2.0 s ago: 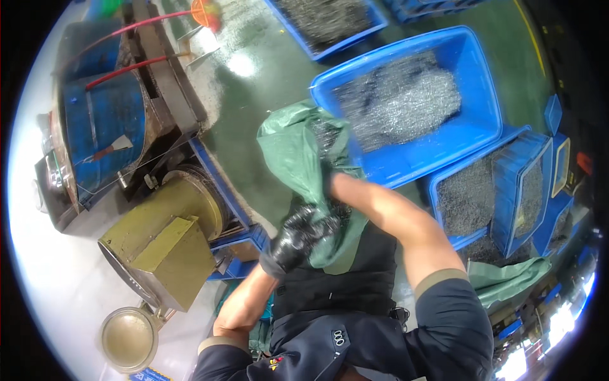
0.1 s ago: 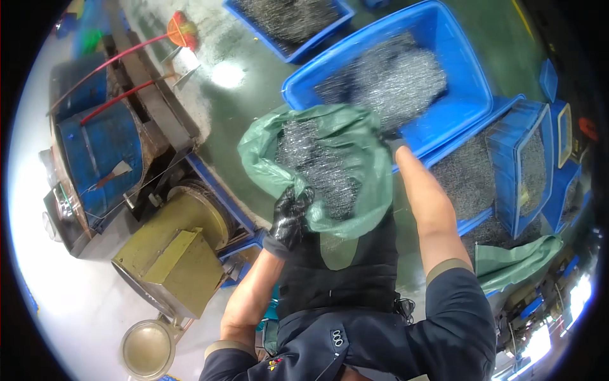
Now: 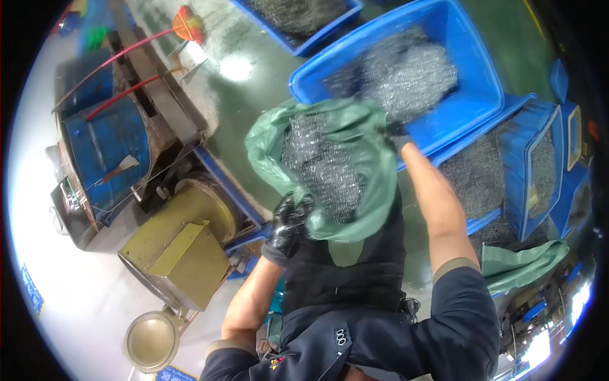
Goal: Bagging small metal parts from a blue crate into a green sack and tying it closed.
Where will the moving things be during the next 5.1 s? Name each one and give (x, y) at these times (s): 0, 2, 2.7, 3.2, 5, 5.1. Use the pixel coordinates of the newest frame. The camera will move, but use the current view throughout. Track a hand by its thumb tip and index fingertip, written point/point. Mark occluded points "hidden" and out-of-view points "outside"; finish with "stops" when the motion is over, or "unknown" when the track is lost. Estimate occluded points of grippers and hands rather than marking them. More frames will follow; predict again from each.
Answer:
green woven sack: (324, 170) (322, 193) (326, 169) (335, 161) (337, 154) (333, 158)
left hand: (305, 206)/(303, 195) (266, 169)/(258, 163) (251, 158)/(256, 151) (298, 107)/(297, 105) (317, 184)/(314, 170) (316, 199)/(307, 181)
right hand: (382, 130)/(388, 116) (412, 179)/(410, 159) (451, 137)/(448, 127) (366, 195)/(359, 172) (364, 123)/(362, 108) (374, 117)/(370, 104)

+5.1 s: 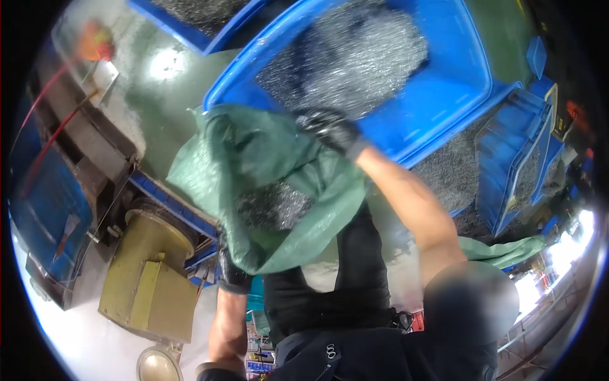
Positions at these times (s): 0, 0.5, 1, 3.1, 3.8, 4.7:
green woven sack: (266, 186) (274, 198) (271, 193) (212, 229) (196, 265) (242, 242)
large clump of metal parts: (362, 59) (363, 73) (348, 72) (264, 165) (286, 152) (303, 140)
left hand: (256, 242)/(242, 220) (258, 253)/(252, 253) (255, 233)/(243, 226) (206, 230)/(207, 208) (236, 308)/(231, 300) (254, 324)/(258, 321)
right hand: (311, 125)/(305, 106) (388, 62)/(393, 57) (337, 90)/(334, 78) (278, 199)/(271, 177) (250, 222)/(247, 210) (326, 80)/(314, 83)

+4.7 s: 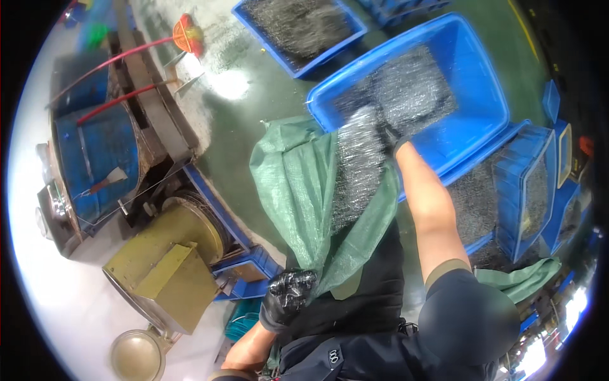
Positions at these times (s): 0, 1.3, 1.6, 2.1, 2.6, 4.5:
green woven sack: (319, 200) (324, 198) (344, 179) (347, 176) (340, 173) (271, 221)
large clump of metal parts: (357, 167) (367, 180) (366, 172) (353, 193) (365, 173) hidden
clump of metal parts: hidden hidden hidden (400, 112) (412, 95) (360, 167)
left hand: (303, 284)/(309, 281) (300, 275)/(305, 271) (321, 254)/(318, 239) (320, 249)/(314, 239) (313, 239)/(311, 220) (284, 288)/(290, 280)
right hand: (383, 117)/(373, 120) (371, 190)/(361, 180) (419, 118)/(419, 98) (400, 91)/(394, 85) (430, 98)/(421, 81) (295, 186)/(290, 172)

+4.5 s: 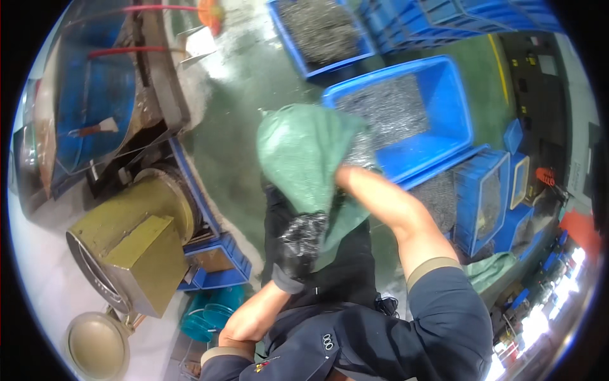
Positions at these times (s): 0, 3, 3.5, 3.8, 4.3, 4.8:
clump of metal parts: hidden (351, 132) (365, 134) (370, 129) (348, 124) (363, 138)
left hand: (318, 228)/(324, 220) (381, 79)/(378, 69) (380, 78)/(377, 68) (378, 80)/(382, 72) (381, 80)/(385, 73) (383, 79)/(387, 71)
right hand: (305, 161)/(299, 150) (364, 128)/(362, 121) (376, 127)/(376, 127) (378, 120)/(372, 117) (341, 110)/(339, 104) (360, 132)/(369, 122)

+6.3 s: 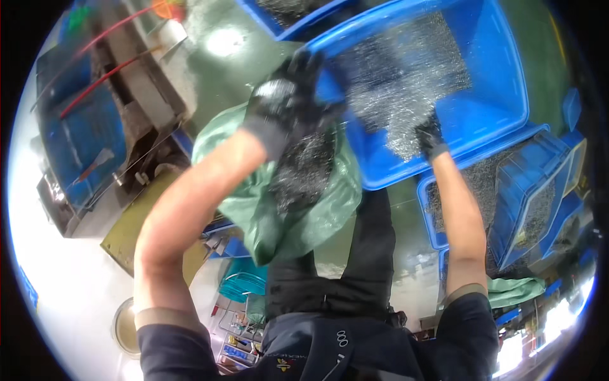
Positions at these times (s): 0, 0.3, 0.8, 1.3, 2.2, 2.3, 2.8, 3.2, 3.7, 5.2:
green woven sack: (281, 186) (263, 178) (259, 191) (249, 199) (268, 197) (262, 206) (265, 205) (267, 207) (276, 193) (254, 201)
clump of metal parts: (407, 122) (355, 159) (287, 187) (277, 185) hidden hidden hidden hidden hidden hidden
small handful of metal parts: hidden hidden hidden hidden hidden hidden hidden (357, 100) (367, 104) (280, 201)
left hand: (338, 108)/(320, 56) (272, 218)/(252, 190) (207, 232)/(204, 222) (220, 245)/(220, 236) (243, 237)/(238, 234) (246, 233)/(241, 230) (249, 233)/(244, 231) (251, 236)/(248, 234) (243, 229)/(240, 227) (207, 243)/(203, 234)
right hand: (412, 122)/(410, 104) (362, 150)/(357, 130) (280, 187)/(278, 171) (231, 195)/(228, 181) (371, 124)/(373, 120) (370, 68)/(371, 60) (343, 88)/(333, 82) (359, 127)/(350, 115) (364, 124)/(360, 114) (283, 218)/(278, 201)

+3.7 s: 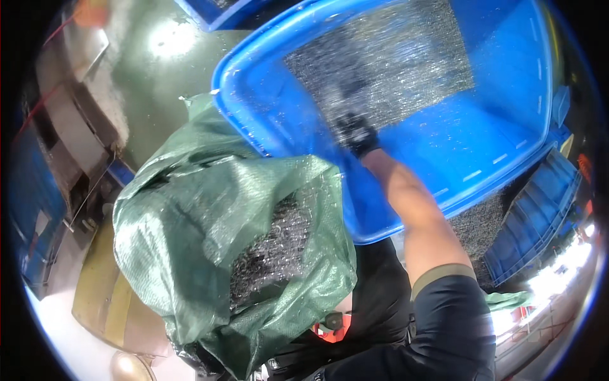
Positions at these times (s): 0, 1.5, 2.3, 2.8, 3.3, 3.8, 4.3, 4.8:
green woven sack: (236, 252) (196, 367) (222, 332) (200, 340) (255, 358) outside (359, 345) (362, 358)
small handful of metal parts: (343, 107) (245, 291) hidden hidden hidden hidden hidden hidden
left hand: (206, 314)/(202, 308) (172, 354)/(163, 345) (144, 331)/(144, 320) (151, 317)/(136, 306) (181, 336)/(181, 326) outside (312, 347)/(315, 341) (362, 364)/(380, 363)
right hand: (340, 134)/(334, 120) (253, 305)/(242, 292) (400, 274)/(408, 246) (337, 337)/(340, 328) (345, 351)/(344, 346) outside (375, 335)/(390, 332) (380, 336)/(385, 330)

